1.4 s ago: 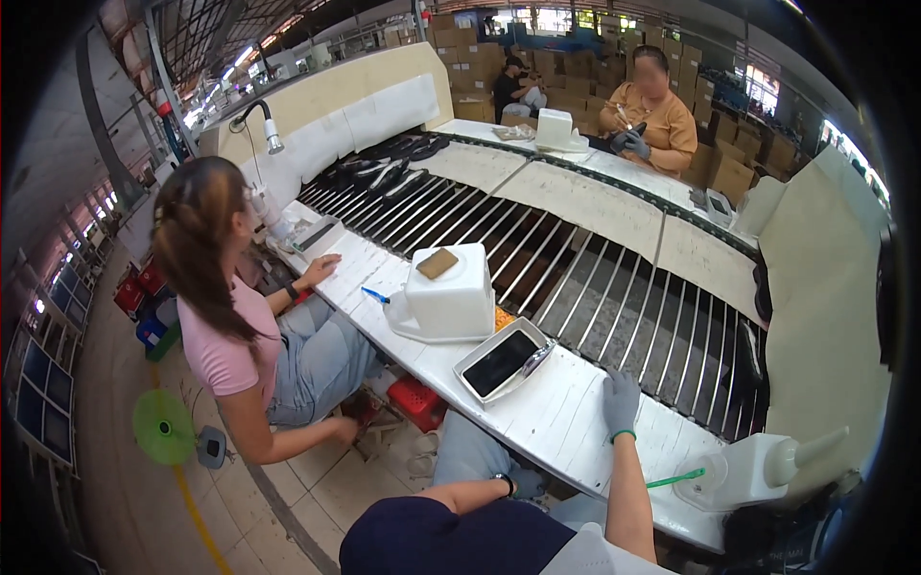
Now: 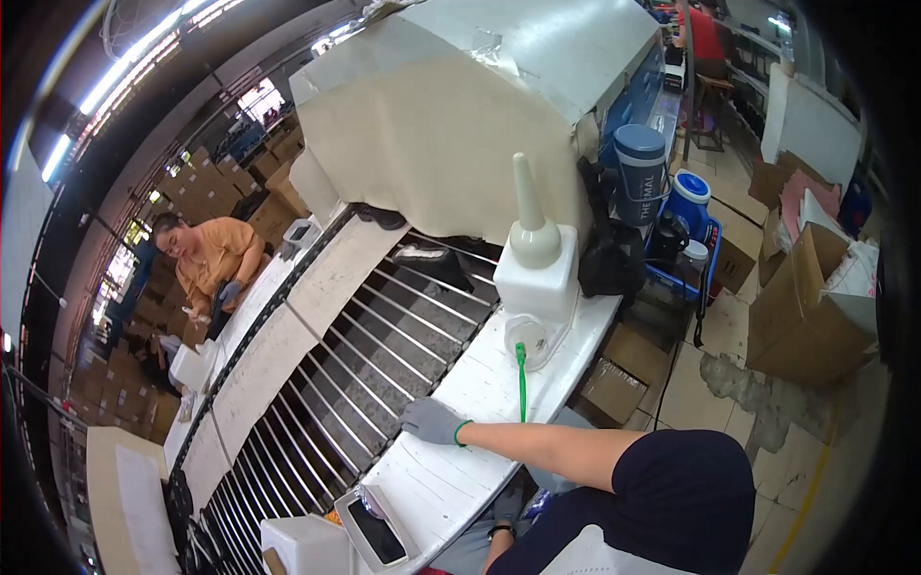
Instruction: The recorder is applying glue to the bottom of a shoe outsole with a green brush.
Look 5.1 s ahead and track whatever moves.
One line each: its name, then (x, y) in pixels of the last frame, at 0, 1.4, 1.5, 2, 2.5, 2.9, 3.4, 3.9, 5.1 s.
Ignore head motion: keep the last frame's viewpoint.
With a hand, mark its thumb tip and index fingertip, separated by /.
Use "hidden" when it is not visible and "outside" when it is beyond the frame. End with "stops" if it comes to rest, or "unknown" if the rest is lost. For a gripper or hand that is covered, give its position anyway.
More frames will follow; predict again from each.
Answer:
left hand: (521, 486)/(518, 487) (529, 477)/(524, 476) (529, 477)/(524, 476) (529, 476)/(526, 476) (530, 475)/(524, 475) (527, 474)/(521, 474) stops
right hand: (403, 427)/(405, 423) (414, 416)/(411, 415) (413, 416)/(410, 415) (413, 415)/(411, 414) (413, 414)/(410, 413) (415, 412)/(411, 412) (414, 406)/(413, 407) stops

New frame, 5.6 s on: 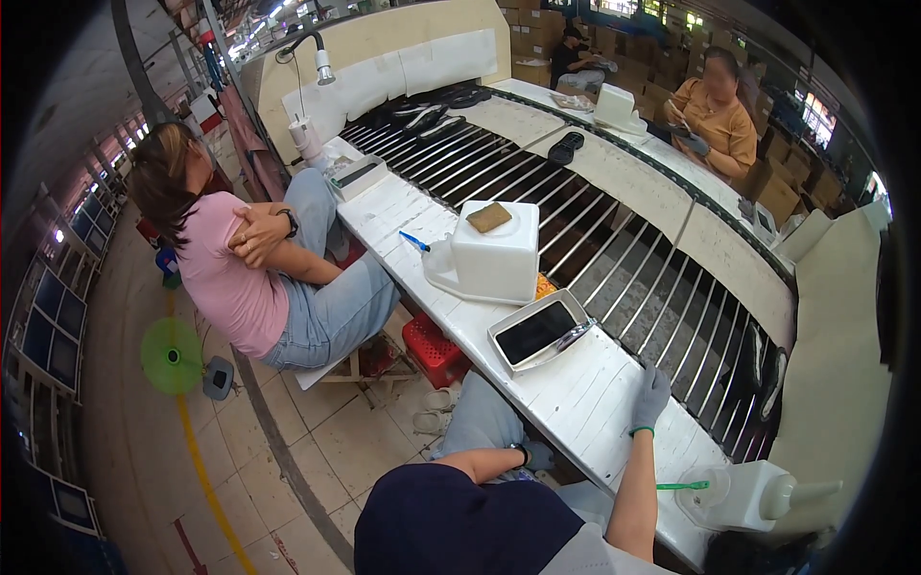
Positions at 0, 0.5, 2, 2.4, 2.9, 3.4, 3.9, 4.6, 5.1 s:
black shoe with white-edged bottom: (751, 358) (751, 358) (751, 358) (751, 358) (751, 358) (745, 341) (694, 247) (584, 216) (584, 216)
left hand: (554, 466)/(546, 462) (552, 466)/(547, 462) (538, 466)/(539, 457) (536, 464)/(537, 455) (540, 467)/(542, 457) (547, 475)/(551, 465) (546, 478)/(550, 468) (547, 490)/(550, 481) (543, 489)/(541, 483)
right hand: (651, 370)/(647, 369) (651, 380)/(648, 368) (643, 368)/(642, 373) (643, 363)/(641, 372) (717, 374)/(753, 378) (734, 369)/(752, 349) (695, 277)/(703, 270) (666, 258)/(678, 230) (739, 403)/(767, 407)

